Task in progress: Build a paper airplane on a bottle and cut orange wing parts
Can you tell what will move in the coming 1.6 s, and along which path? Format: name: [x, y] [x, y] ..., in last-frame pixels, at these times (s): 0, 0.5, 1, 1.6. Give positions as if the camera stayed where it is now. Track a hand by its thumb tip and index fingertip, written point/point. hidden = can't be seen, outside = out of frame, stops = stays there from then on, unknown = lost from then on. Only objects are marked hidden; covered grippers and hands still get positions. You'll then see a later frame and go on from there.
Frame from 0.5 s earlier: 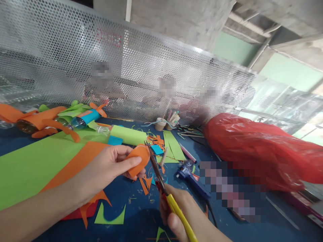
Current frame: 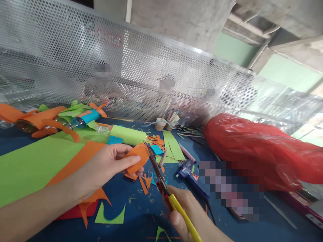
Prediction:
small rounded orange paper piece: [137, 159] [134, 153] [133, 150] [137, 154]
left hand: [145, 156]/[141, 165] [141, 152]/[139, 159] [138, 149]/[137, 152] [142, 152]/[141, 155]

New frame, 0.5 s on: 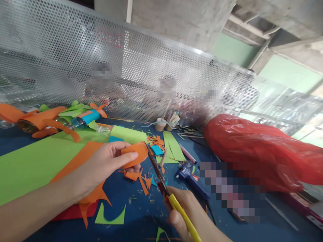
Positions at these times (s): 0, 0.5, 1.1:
left hand: [142, 153]/[140, 160] [139, 149]/[138, 152] [143, 152]/[141, 156]

